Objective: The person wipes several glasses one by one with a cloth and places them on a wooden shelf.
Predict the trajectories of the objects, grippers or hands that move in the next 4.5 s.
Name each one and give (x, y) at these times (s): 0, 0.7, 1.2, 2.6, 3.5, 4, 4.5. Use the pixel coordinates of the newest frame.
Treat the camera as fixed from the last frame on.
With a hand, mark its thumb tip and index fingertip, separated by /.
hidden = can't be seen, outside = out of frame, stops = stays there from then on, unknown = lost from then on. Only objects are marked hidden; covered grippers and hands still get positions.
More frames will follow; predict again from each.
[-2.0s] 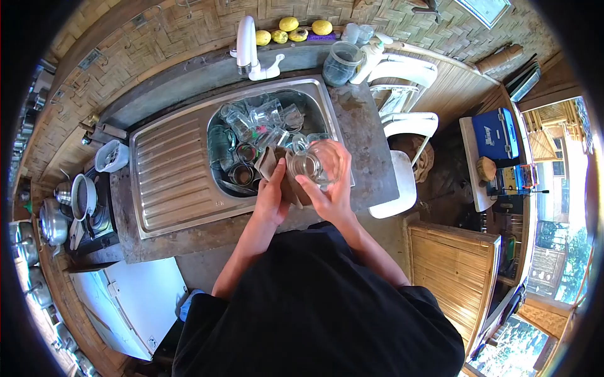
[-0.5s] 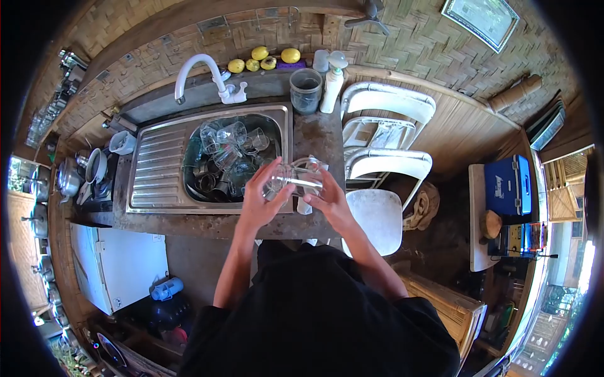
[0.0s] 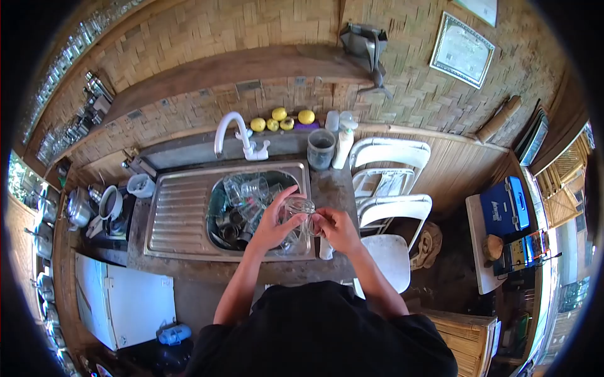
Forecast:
clear glass mug with handle: (298, 211) (385, 21) outside outside outside stops
left hand: (305, 217)/(296, 188) (377, 47)/(359, 8) outside outside outside outside outside
right hand: (314, 219)/(313, 221) (410, 44)/(411, 42) outside outside outside outside outside

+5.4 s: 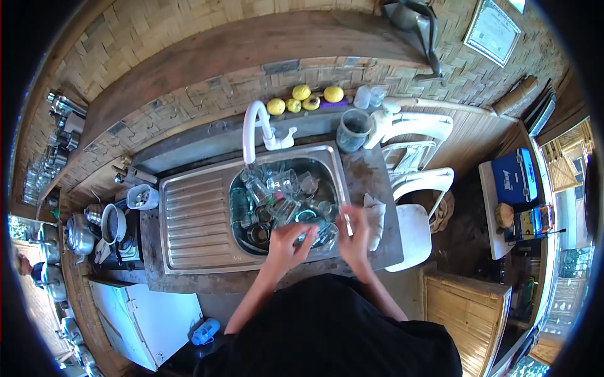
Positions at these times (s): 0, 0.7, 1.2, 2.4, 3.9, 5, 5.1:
grey-brown cloth: (375, 219) (375, 219) (375, 219) (371, 211) (320, 233) (293, 249) (299, 239)
small clear drinking glass: (325, 208) (325, 208) (328, 210) (311, 199) (275, 251) (250, 234) (245, 233)
left hand: (313, 233)/(313, 231) (287, 223)/(285, 219) (295, 228)/(293, 223) (325, 206)/(307, 190) (261, 239)/(272, 249) (250, 226)/(252, 225) (245, 225)/(247, 225)
right hand: (338, 220)/(342, 211) (313, 235)/(336, 218) (324, 218)/(339, 202) (364, 220)/(382, 208) (322, 248)/(336, 234) (288, 259)/(293, 247) (297, 252)/(301, 245)

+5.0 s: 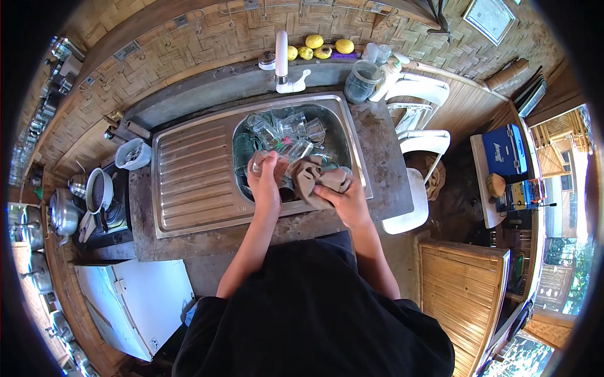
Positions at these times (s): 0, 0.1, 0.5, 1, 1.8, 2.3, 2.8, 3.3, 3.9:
grey-brown cloth: (317, 179) (323, 169) (304, 172) (317, 185) (294, 199) (293, 206) (294, 217) (270, 207) (311, 221)
small clear drinking glass: (268, 166) (261, 165) (275, 167) (277, 179) (264, 182) (275, 184) (277, 187) (258, 188) (289, 196)
left hand: (269, 154)/(270, 156) (263, 154)/(264, 156) (280, 159)/(288, 160) (276, 168)/(281, 165) (266, 172)/(275, 172) (286, 179)/(285, 176) (285, 183)/(288, 171) (256, 173)/(256, 161) (277, 187)/(280, 167)
right hand: (315, 188)/(319, 175) (323, 181)/(328, 173) (298, 207)/(306, 190) (330, 177)/(316, 173) (293, 212)/(289, 194) (284, 225)/(278, 207) (300, 210)/(281, 216) (277, 224)/(263, 192) (310, 215)/(292, 216)

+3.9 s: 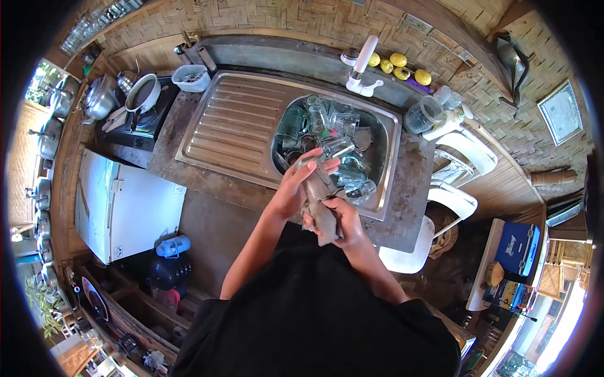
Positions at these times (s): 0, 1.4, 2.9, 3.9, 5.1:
grey-brown cloth: (322, 207) (305, 207) (319, 188) (321, 200) (303, 186)
small clear drinking glass: (314, 176) (291, 180) (294, 170) (303, 186) (293, 179)
left hand: (308, 162)/(319, 148) (292, 177)/(296, 162) (277, 145)/(285, 142) (303, 163)/(312, 171) (281, 154)/(307, 151)
right hand: (324, 200)/(308, 194) (308, 200)/(287, 203) (323, 185)/(309, 181) (309, 205)/(309, 200) (300, 206)/(298, 187)

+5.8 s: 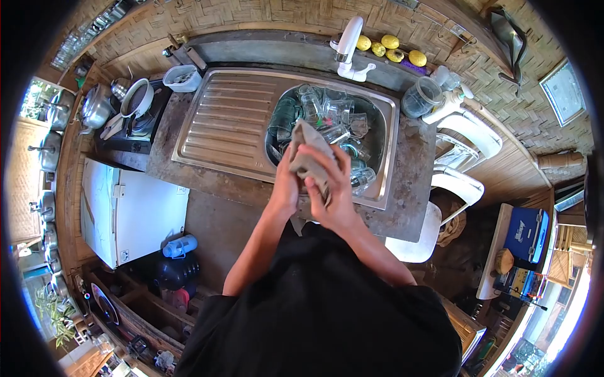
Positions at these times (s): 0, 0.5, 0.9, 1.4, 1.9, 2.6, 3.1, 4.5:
grey-brown cloth: (311, 158) (316, 154) (302, 166) (309, 179) (303, 172) (314, 186) (315, 178) (305, 194)
small clear drinking glass: (297, 177) (307, 181) (282, 159) (299, 164) (285, 160) (309, 153) (307, 169) (296, 163)
left hand: (287, 146)/(307, 141) (284, 147)/(310, 146) (261, 139)/(283, 130) (300, 149)/(299, 159) (281, 139)/(286, 148) (292, 163)/(297, 169) (288, 175)/(294, 178) (280, 168)/(287, 167)
right hand: (309, 180)/(304, 158) (317, 167)/(312, 146) (303, 191)/(302, 159) (321, 156)/(306, 159) (302, 186)/(300, 172) (338, 157)/(313, 150) (329, 158)/(309, 162) (327, 161)/(298, 163)

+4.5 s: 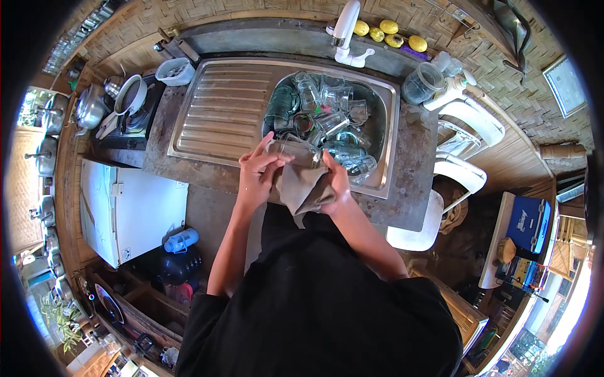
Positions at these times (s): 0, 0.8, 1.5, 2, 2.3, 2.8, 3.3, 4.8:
grey-brown cloth: (304, 185) (305, 174) (319, 189) (324, 194) (320, 184) (326, 146) (330, 155) (420, 173)
small clear drinking glass: (293, 153) (298, 165) (312, 172) (314, 175) (315, 166) (307, 130) (323, 127) (345, 124)
left hand: (277, 159)/(285, 158) (278, 176)/(287, 175) (294, 170)/(297, 169) (292, 183)/(300, 182) (292, 171)/(301, 166) (297, 135)/(301, 135) (313, 138)/(315, 133) (341, 145)/(335, 120)
right hand: (326, 150)/(296, 153) (323, 147)/(297, 148) (335, 151)/(303, 158) (334, 154)/(308, 165) (338, 145)/(312, 154) (328, 146)/(329, 129) (352, 132)/(339, 153) (339, 137)/(360, 116)

